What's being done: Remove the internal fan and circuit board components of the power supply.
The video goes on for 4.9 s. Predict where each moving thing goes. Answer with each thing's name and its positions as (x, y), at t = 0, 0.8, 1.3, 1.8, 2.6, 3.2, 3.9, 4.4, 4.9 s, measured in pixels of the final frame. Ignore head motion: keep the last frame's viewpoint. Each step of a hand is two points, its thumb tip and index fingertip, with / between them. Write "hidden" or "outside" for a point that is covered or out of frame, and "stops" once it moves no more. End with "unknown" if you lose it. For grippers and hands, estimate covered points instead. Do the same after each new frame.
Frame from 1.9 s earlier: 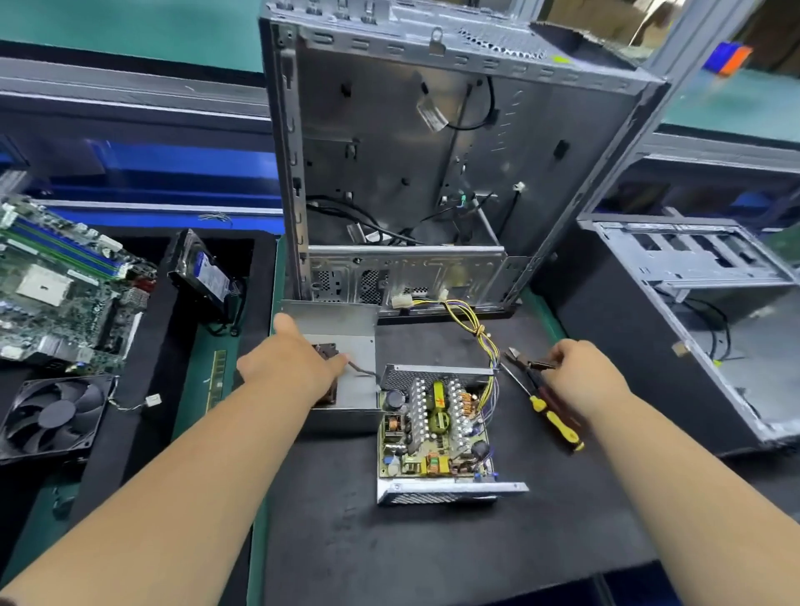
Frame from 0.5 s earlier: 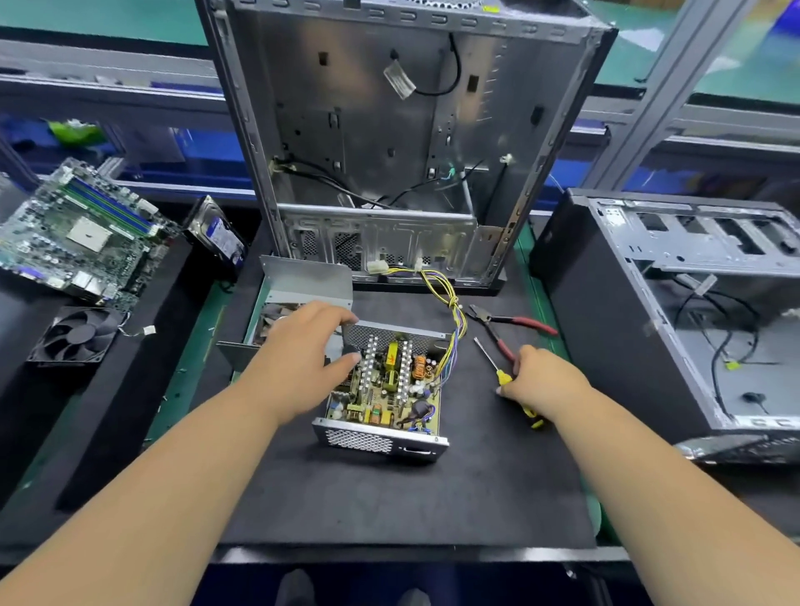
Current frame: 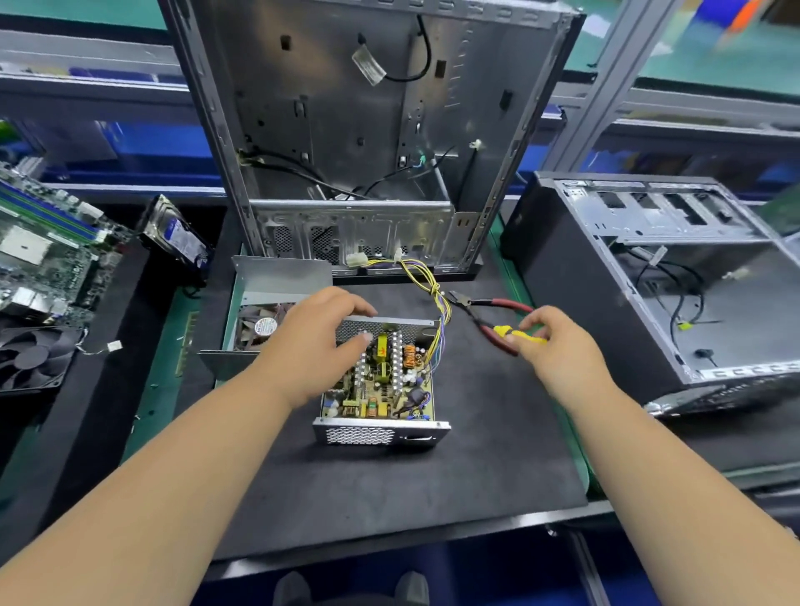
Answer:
yellow and black screwdriver: (515, 335) (471, 377) (468, 378) (471, 379) (467, 383) (458, 383) (464, 383) (463, 386) (464, 374)
left hand: (367, 333)/(375, 313) (430, 395)/(433, 387) (430, 390)/(431, 383) (430, 389)/(430, 384) (430, 392)/(431, 384) (429, 387)/(430, 384) (423, 379)/(432, 365) (417, 384)/(430, 371) (417, 383)/(428, 373)
right hand: (507, 333)/(524, 336) (458, 374)/(478, 377) (454, 378)/(471, 378) (457, 379)/(472, 379) (456, 392)/(453, 374) (444, 372)/(459, 366) (444, 365)/(463, 353) (456, 381)/(445, 369) (456, 375)/(449, 365)

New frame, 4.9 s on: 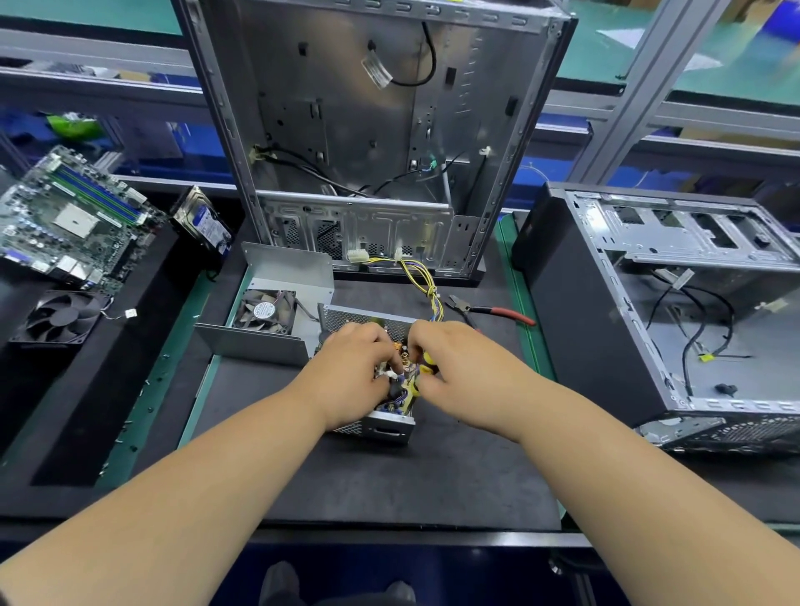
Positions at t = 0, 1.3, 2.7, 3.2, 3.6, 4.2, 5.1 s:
right hand: (419, 370)/(414, 359) (419, 367)/(418, 353) (414, 360)/(415, 346) (414, 356)/(418, 345) (407, 350)/(424, 346) (410, 358)/(418, 345) (399, 358)/(423, 345)

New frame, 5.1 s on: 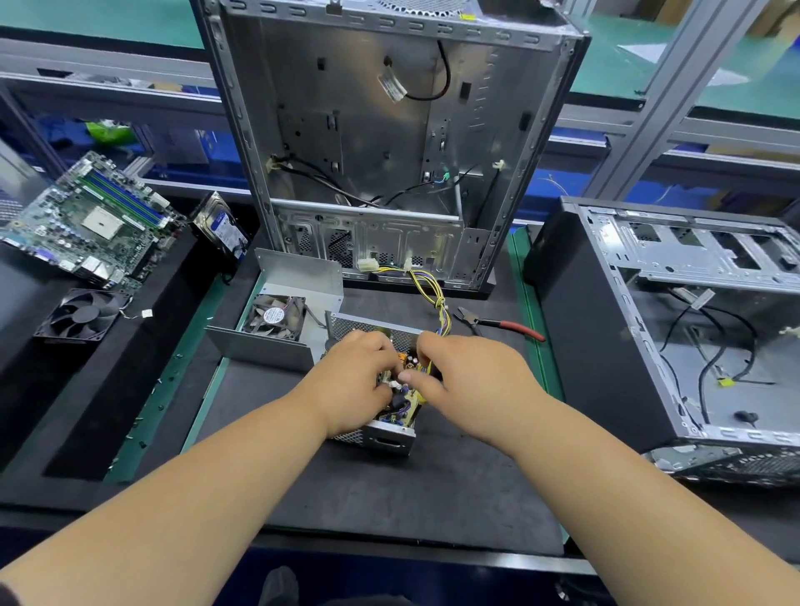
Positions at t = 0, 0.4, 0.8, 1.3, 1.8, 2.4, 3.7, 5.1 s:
yellow and black screwdriver: (425, 385) (433, 377) (435, 374) (432, 374) (429, 371) (477, 332) (305, 264) (389, 335)
power supply base with circuit board: (374, 384) (373, 384) (373, 384) (373, 383) (373, 383) (379, 388) (295, 364) (350, 368)
left hand: (388, 382)/(403, 375) (385, 383)/(403, 376) (386, 383)/(404, 379) (385, 384)/(405, 379) (385, 383)/(404, 379) (407, 386)/(411, 357) (144, 371)/(156, 370) (329, 326)/(339, 327)
right hand: (400, 369)/(425, 357) (413, 378)/(422, 356) (419, 387)/(422, 367) (422, 386)/(418, 366) (415, 378)/(419, 365) (491, 317)/(493, 318) (317, 237)/(323, 248) (420, 329)/(413, 327)

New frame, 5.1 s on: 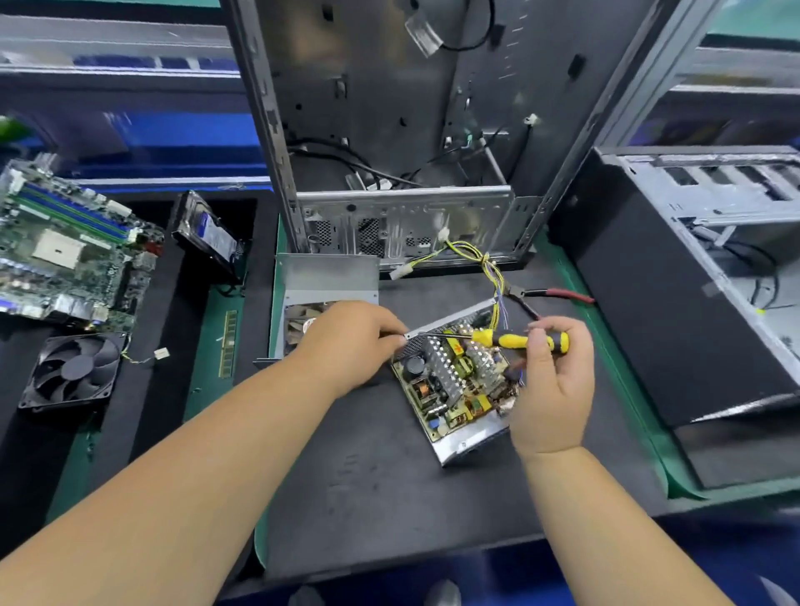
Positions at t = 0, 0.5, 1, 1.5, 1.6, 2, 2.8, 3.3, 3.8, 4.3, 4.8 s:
yellow and black screwdriver: (502, 339) (614, 340) (571, 347) (565, 368) (567, 374) (567, 376) (560, 374) (561, 375) (554, 364) (559, 370) (559, 373)
power supply base with circuit board: (458, 381) (508, 389) (492, 384) stops
left hand: (401, 335)/(408, 332) (463, 361)/(474, 326) (513, 346)/(531, 334) (540, 363)/(539, 366) (541, 363)/(539, 368) (541, 367)/(537, 370) (534, 370)/(539, 371) (535, 367)/(534, 369) (523, 371)/(535, 380) (535, 369)/(538, 367) (535, 367)/(538, 366)
right hand: (539, 326)/(534, 326) (629, 311)/(633, 321) (565, 332)/(577, 339) (555, 363)/(569, 366) (556, 365)/(571, 369) (558, 366)/(570, 371) (550, 349)/(572, 362) (557, 360)/(575, 366) (524, 362)/(547, 349) (552, 353)/(571, 353) (558, 342)/(595, 349)

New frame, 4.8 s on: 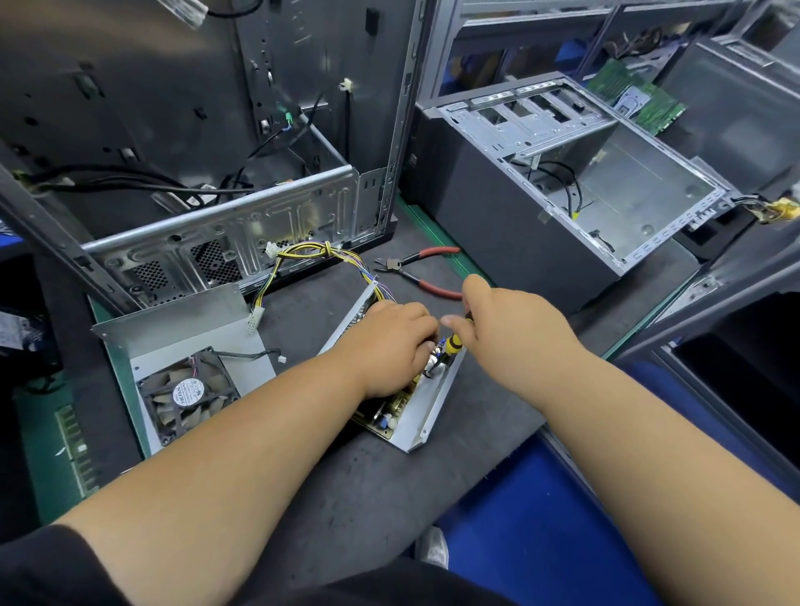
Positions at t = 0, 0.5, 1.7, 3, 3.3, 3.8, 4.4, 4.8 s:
left hand: (433, 337)/(435, 333) (434, 338)/(438, 334) (434, 339)/(437, 334) (430, 339)/(431, 337) (431, 336)/(434, 334) (430, 339)/(434, 339) (434, 337)/(437, 336) (417, 352)/(426, 328)
right hand: (446, 311)/(478, 306) (439, 310)/(466, 306) (449, 327)/(447, 310) (444, 327)/(450, 313) (429, 312)/(458, 315) (434, 320)/(455, 316) (439, 320)/(459, 319) (445, 328)/(452, 319)

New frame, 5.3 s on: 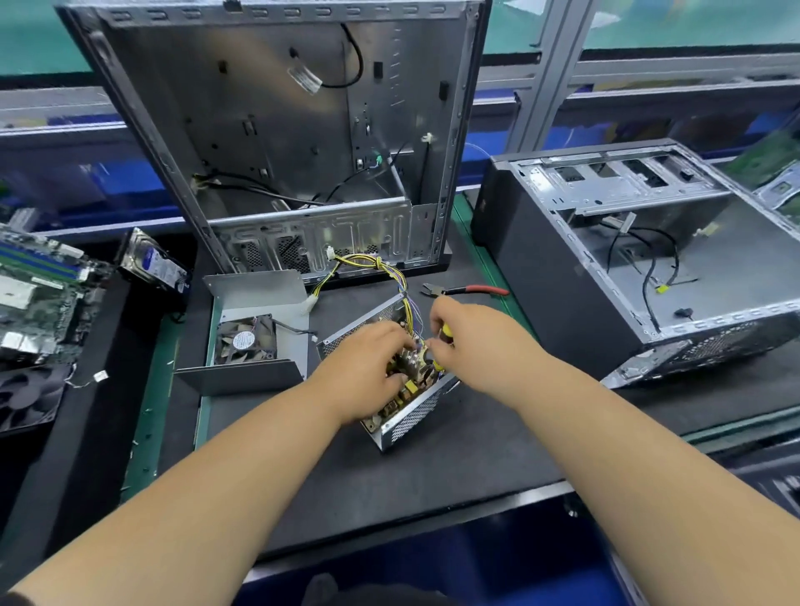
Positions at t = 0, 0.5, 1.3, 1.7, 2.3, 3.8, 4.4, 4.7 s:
left hand: (402, 376)/(414, 344) (405, 371)/(413, 345) (421, 379)/(428, 350) (418, 377)/(442, 331) (424, 372)/(446, 342) (429, 379)/(448, 338) (431, 376)/(443, 342) (429, 373)/(441, 345)
right hand: (428, 336)/(438, 331) (421, 332)/(439, 332) (440, 333)/(448, 325) (431, 328)/(446, 323) (430, 332)/(449, 331) (445, 343)/(440, 336) stops

